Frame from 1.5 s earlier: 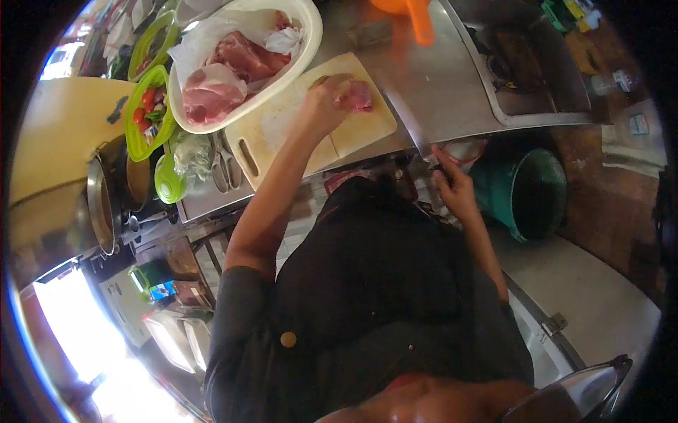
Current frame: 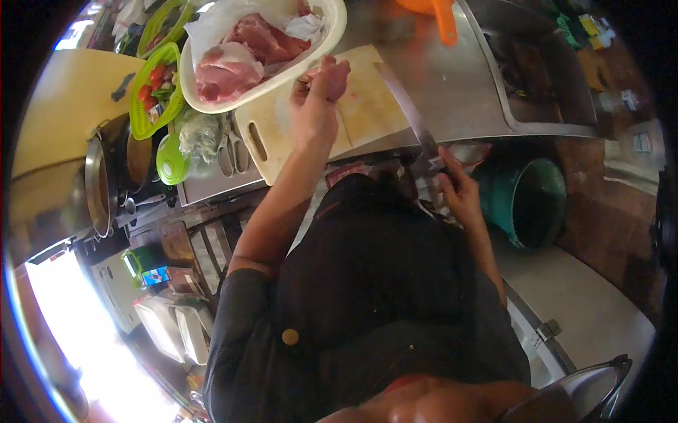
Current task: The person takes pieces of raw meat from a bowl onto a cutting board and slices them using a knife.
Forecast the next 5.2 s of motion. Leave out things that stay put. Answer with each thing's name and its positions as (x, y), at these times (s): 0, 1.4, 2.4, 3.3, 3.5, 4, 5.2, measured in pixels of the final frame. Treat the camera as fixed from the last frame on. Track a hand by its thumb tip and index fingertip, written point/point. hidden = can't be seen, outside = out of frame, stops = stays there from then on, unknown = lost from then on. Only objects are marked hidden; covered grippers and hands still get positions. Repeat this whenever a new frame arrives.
long kitchen knife with black handle: (415, 122) (395, 138) (398, 145) (368, 129) (381, 150) (370, 147) (381, 148)
small chunk of raw meat: (333, 80) (372, 93) stops
thin slice of raw meat: hidden (347, 99) (350, 104) (342, 107) (342, 108) (337, 108) (332, 111)
left hand: (327, 72)/(336, 68) (348, 102)/(347, 102) (339, 109)/(346, 105) (337, 108)/(343, 107) (338, 107)/(340, 105) (337, 106)/(337, 105) (330, 112)/(333, 109)
right hand: (440, 178)/(440, 152) (424, 182)/(422, 157) (423, 188)/(421, 163) (391, 166)/(386, 142) (404, 185)/(400, 161) (393, 179)/(387, 156) (410, 182)/(403, 156)

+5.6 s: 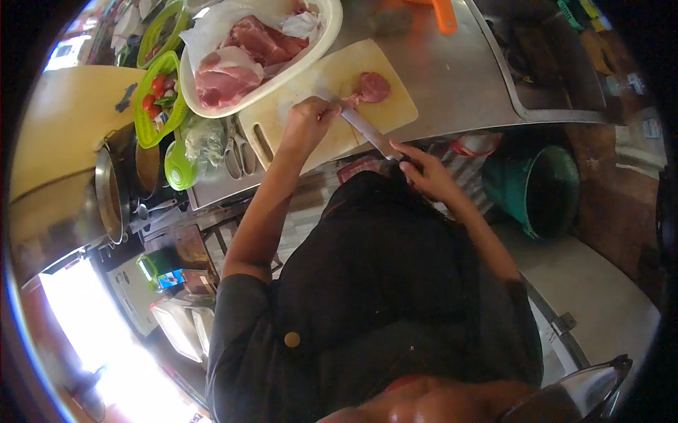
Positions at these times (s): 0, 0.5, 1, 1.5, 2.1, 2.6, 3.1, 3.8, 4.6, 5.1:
long kitchen knife with black handle: (373, 134) (370, 140) (384, 152) (384, 147) (389, 140) (407, 126) (413, 120) (407, 133) (396, 144) (391, 145)
thin slice of raw meat: (334, 110) (331, 111) (323, 108) (315, 104) (262, 9) outside outside (298, 6) (298, 6) hidden
pale pink fat trimming: (352, 100) (352, 100) (352, 100) (352, 100) (352, 100) (352, 100) (352, 100) (354, 101) (348, 115) (352, 112)
left hand: (334, 113)/(335, 108) (333, 110)/(333, 109) (326, 104)/(325, 98) (318, 102)/(315, 92) (263, 6)/outside outside outside (344, 109)/(343, 104) (339, 125)/(345, 116) (355, 126)/(354, 123)
right hand: (404, 167)/(393, 144) (400, 170)/(390, 146) (421, 184)/(409, 160) (421, 183)/(411, 157) (427, 179)/(418, 154) (442, 175)/(435, 148) (445, 172)/(442, 146) (440, 181)/(433, 154) (433, 188)/(424, 164) (425, 188)/(420, 163)

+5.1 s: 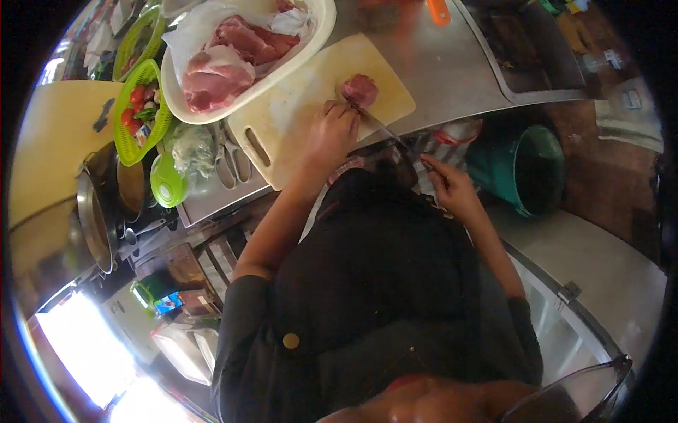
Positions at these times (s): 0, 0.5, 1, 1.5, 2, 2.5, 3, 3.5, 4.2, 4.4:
long kitchen knife with black handle: (394, 137) (367, 109) (380, 97) (405, 126) (460, 132) (454, 123) (456, 132) (404, 127) (408, 121) (417, 119)
small chunk of raw meat: (359, 91) (359, 91) (359, 91) (359, 91) (359, 91) (359, 91) (370, 80) (345, 101) (350, 100) (359, 89)
pale pink fat trimming: (350, 107) (352, 104) (355, 101) (333, 96) (358, 39) (353, 45) stops
left hand: (356, 120)/(354, 118) (358, 118)/(354, 118) (358, 120)/(354, 116) (333, 102)/(333, 95) (362, 46)/(367, 40) (335, 90)/(339, 89) (369, 75)/(376, 60) (340, 96)/(333, 84) (351, 102)/(350, 91) (361, 96)/(354, 86)
right hand: (431, 177)/(425, 153) (409, 147)/(394, 119) (418, 136)/(404, 111) (452, 171)/(444, 152) (474, 170)/(470, 151) (474, 164)/(468, 146) (471, 166)/(466, 151) (434, 167)/(431, 141) (441, 169)/(436, 140) (446, 168)/(441, 141)

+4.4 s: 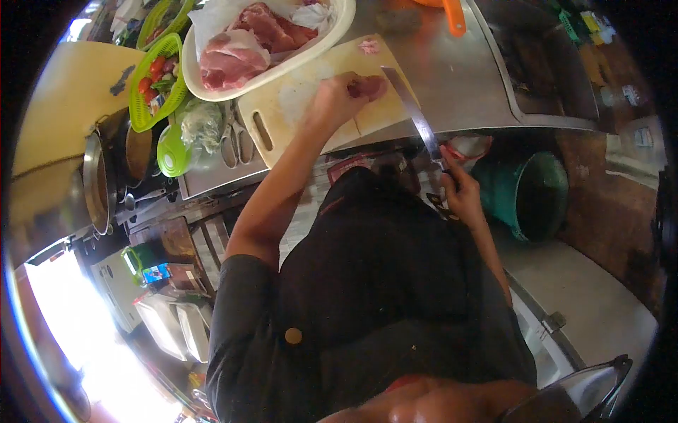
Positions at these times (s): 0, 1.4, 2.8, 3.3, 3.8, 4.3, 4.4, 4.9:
long kitchen knife with black handle: (421, 124) (393, 132) (386, 140) (393, 145) (379, 137) (375, 126) (393, 123) (401, 123)
thin slice of raw meat: hidden hidden hidden (338, 99) (334, 102) outside outside outside
left hand: (369, 94)/(363, 84) (351, 107)/(356, 103) (349, 108)/(350, 106) (334, 98)/(339, 94) (336, 106)/(335, 99) outside outside (367, 102)/(364, 96)
right hand: (443, 177)/(441, 149) (421, 179)/(417, 151) (413, 174)/(405, 150) (429, 182)/(419, 158) (411, 172)/(402, 147) (413, 171)/(406, 144) (424, 170)/(420, 142) (429, 168)/(427, 139)

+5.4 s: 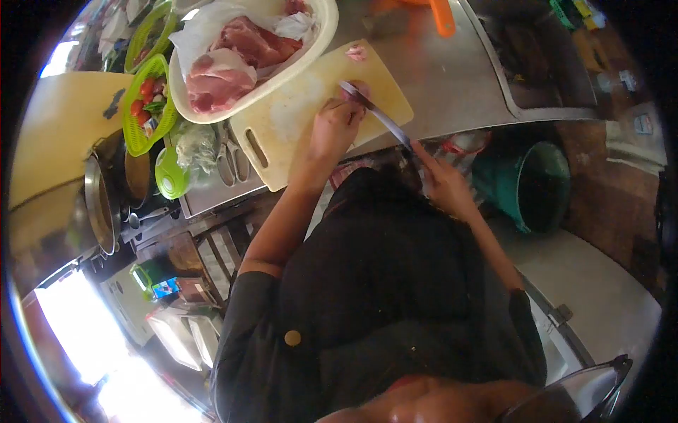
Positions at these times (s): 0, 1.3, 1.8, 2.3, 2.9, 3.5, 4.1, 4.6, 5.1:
long kitchen knife with black handle: (390, 125) (375, 134) (391, 157) (396, 154) (344, 138) (378, 153) (340, 139) (366, 148) (395, 138)
small chunk of raw meat: (356, 94) (353, 98) (344, 108) (340, 110) stops
thin slice of raw meat: hidden hidden (333, 119) (324, 122) (320, 127) (317, 129) (326, 134) (281, 89) (273, 10)
left hand: (359, 113)/(360, 112) (351, 114)/(352, 111) (329, 112)/(327, 108) (323, 128)/(317, 122) (328, 126)/(322, 125) (305, 133)/(306, 127) (330, 137)/(331, 124) (274, 92)/(278, 77) (318, 36)/(315, 24)
right hand: (426, 173)/(415, 142) (406, 167)/(396, 143) (433, 194)/(422, 170) (432, 191)/(423, 166) (375, 164)/(365, 140) (414, 192)/(405, 165) (375, 166)/(362, 143) (407, 189)/(396, 163) (431, 187)/(425, 161)

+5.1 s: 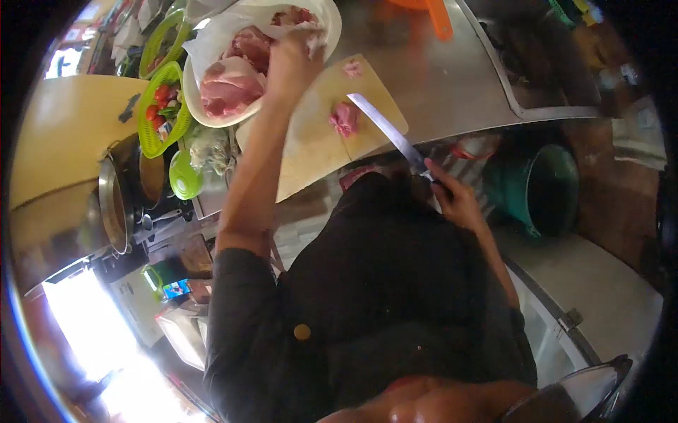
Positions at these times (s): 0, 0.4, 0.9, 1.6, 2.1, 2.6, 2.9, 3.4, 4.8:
long kitchen knife with black handle: (398, 140) (408, 131) (395, 133) (366, 125) (360, 127) (403, 160) (396, 145) (399, 134) (375, 135)
thin slice of raw meat: hidden hidden hidden hidden hidden (322, 118) (326, 119) (290, 17) (290, 17)
left hand: (322, 44)/(318, 32) (355, 122)/(354, 110) (334, 127)/(329, 116) (340, 114)/(341, 108) (347, 120)/(343, 113) (325, 111)/(326, 100) (333, 111)/(330, 109) (326, 44)/(320, 38) (349, 115)/(344, 107)
right hand: (435, 187)/(428, 161) (438, 175)/(434, 147) (431, 182)/(426, 155) (393, 159)/(384, 132) (395, 159)/(381, 134) (446, 203)/(437, 177) (432, 189)/(424, 161) (433, 186)/(430, 157) (404, 173)/(395, 145)

